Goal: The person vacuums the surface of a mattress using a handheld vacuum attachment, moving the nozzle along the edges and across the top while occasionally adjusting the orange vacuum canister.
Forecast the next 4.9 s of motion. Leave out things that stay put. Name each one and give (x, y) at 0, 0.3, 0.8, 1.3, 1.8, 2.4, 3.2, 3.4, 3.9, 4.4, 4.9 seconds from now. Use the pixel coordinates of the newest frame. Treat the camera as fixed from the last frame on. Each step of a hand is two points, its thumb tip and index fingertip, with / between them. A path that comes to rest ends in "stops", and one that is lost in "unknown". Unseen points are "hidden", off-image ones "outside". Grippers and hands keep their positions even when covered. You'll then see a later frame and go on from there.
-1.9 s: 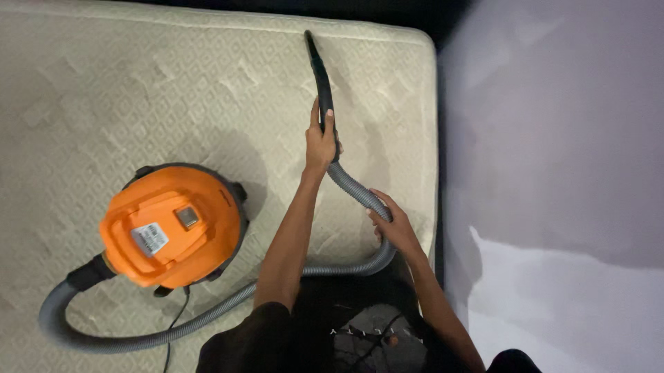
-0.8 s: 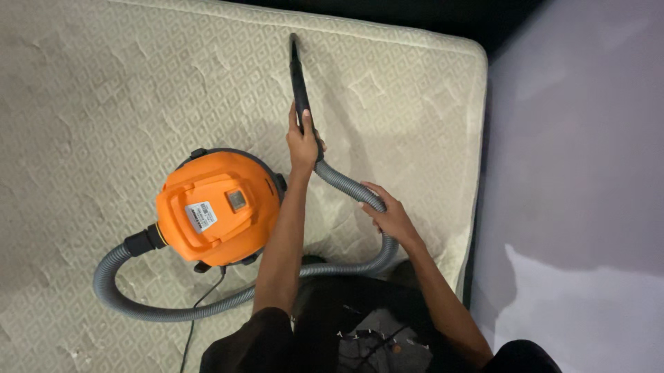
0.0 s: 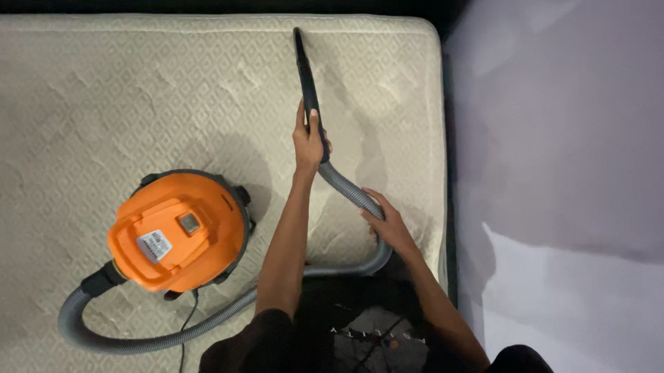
grey vacuum hose with black nozzle: (313, 116) (352, 107) (401, 116) (386, 114) (340, 121) (290, 130) (240, 101) (234, 90) (244, 91) (244, 90) (282, 80)
left hand: (314, 112)/(305, 98) (355, 103)/(345, 88) (405, 115)/(393, 98) (389, 113)/(377, 97) (344, 120)/(331, 105) (290, 127)/(279, 115) (237, 97)/(228, 87) (232, 86)/(221, 75) (243, 84)/(235, 75) (247, 88)/(235, 80) (281, 74)/(276, 65)
right hand: (360, 212)/(363, 191) (387, 207)/(386, 200) (419, 221)/(419, 213) (413, 220)/(414, 209) (391, 217)/(391, 207) (367, 213)/(367, 201) (333, 185)/(333, 168) (321, 184)/(323, 164) (314, 184)/(319, 166) (314, 179)/(320, 162) (327, 181)/(332, 173)

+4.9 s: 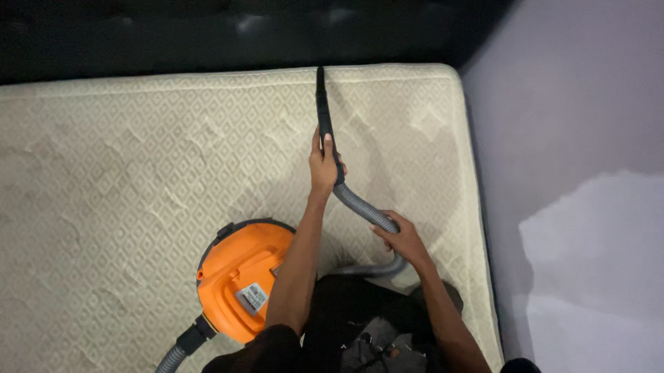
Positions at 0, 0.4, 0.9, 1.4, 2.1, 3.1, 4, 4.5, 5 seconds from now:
grey vacuum hose with black nozzle: (327, 137) (322, 127) (327, 129) (349, 136) (351, 140) (346, 167) (364, 187) (361, 186) (367, 178)
left hand: (328, 132)/(320, 123) (321, 123)/(318, 116) (328, 126)/(322, 118) (353, 137)/(342, 124) (353, 139)/(343, 127) (349, 165)/(335, 155) (367, 187)/(354, 174) (365, 186)/(350, 175) (371, 183)/(357, 171)
right hand: (372, 227)/(375, 218) (368, 221)/(371, 212) (374, 220)/(376, 212) (392, 227)/(392, 222) (390, 234)/(393, 227) (398, 259)/(398, 251) (418, 273)/(418, 266) (423, 265)/(422, 260) (415, 262)/(416, 259)

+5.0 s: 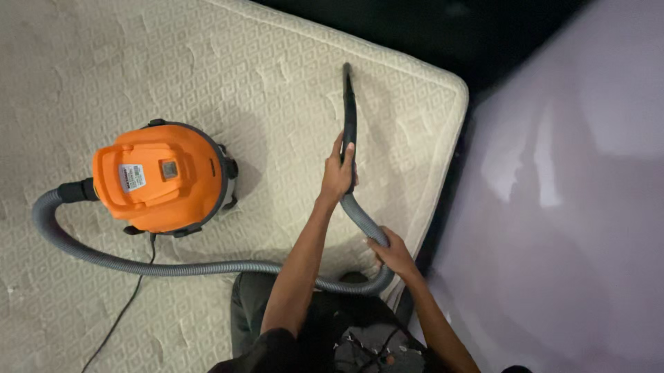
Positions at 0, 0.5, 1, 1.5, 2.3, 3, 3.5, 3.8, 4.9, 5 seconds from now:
grey vacuum hose with black nozzle: (350, 143) (326, 135) (286, 128) (267, 123) (341, 131) (267, 117) (272, 112) (302, 121) (300, 114) (308, 114)
left hand: (351, 145)/(343, 132) (326, 136)/(323, 125) (287, 127)/(281, 118) (270, 122)/(263, 113) (346, 128)/(338, 117) (273, 113)/(260, 104) (276, 110)/(269, 102) (306, 119)/(300, 109) (305, 113)/(297, 103) (315, 115)/(308, 104)
right hand: (367, 240)/(370, 239) (348, 233)/(352, 231) (334, 219)/(337, 212) (322, 208)/(327, 203) (364, 220)/(367, 217) (321, 200)/(325, 194) (311, 200)/(315, 181) (326, 213)/(331, 194) (331, 207)/(337, 186) (336, 209)/(342, 188)

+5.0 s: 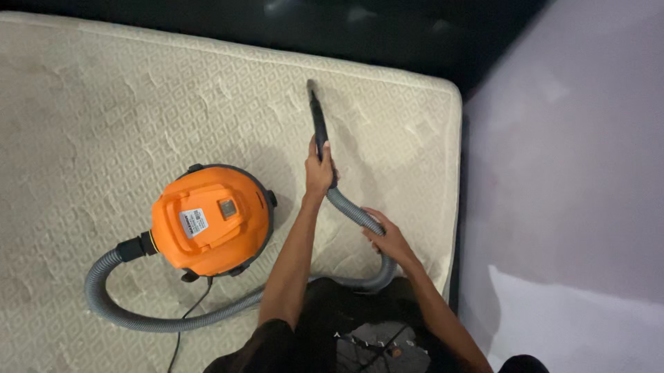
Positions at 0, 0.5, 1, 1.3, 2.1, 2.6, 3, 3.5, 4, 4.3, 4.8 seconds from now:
grey vacuum hose with black nozzle: (322, 143) (332, 149) (311, 164) (327, 167) (357, 162) (333, 152) (306, 151) (268, 127) (277, 103) (269, 97) (272, 94)
left hand: (328, 143)/(319, 134) (336, 150)/(327, 140) (317, 166)/(304, 156) (333, 170)/(322, 158) (364, 165)/(352, 153) (340, 151)/(326, 141) (311, 146)/(297, 138) (274, 126)/(264, 118) (281, 99)/(274, 94) (272, 95)/(266, 87) (276, 90)/(270, 84)
right hand: (361, 230)/(362, 209) (366, 239)/(367, 217) (360, 245)/(360, 226) (367, 253)/(369, 236) (389, 253)/(389, 240) (389, 234)/(386, 220) (370, 228)/(367, 212) (333, 206)/(333, 193) (323, 188)/(326, 176) (320, 181)/(324, 170) (318, 178)/(323, 168)

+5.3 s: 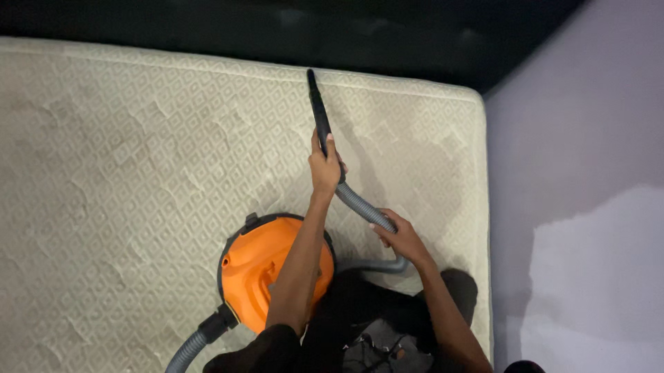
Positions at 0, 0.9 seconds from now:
grey vacuum hose with black nozzle: (325, 137) (305, 142)
left hand: (329, 135)/(319, 125) (298, 141)/(331, 161)
right hand: (371, 226)/(371, 215) (367, 207)/(362, 201)

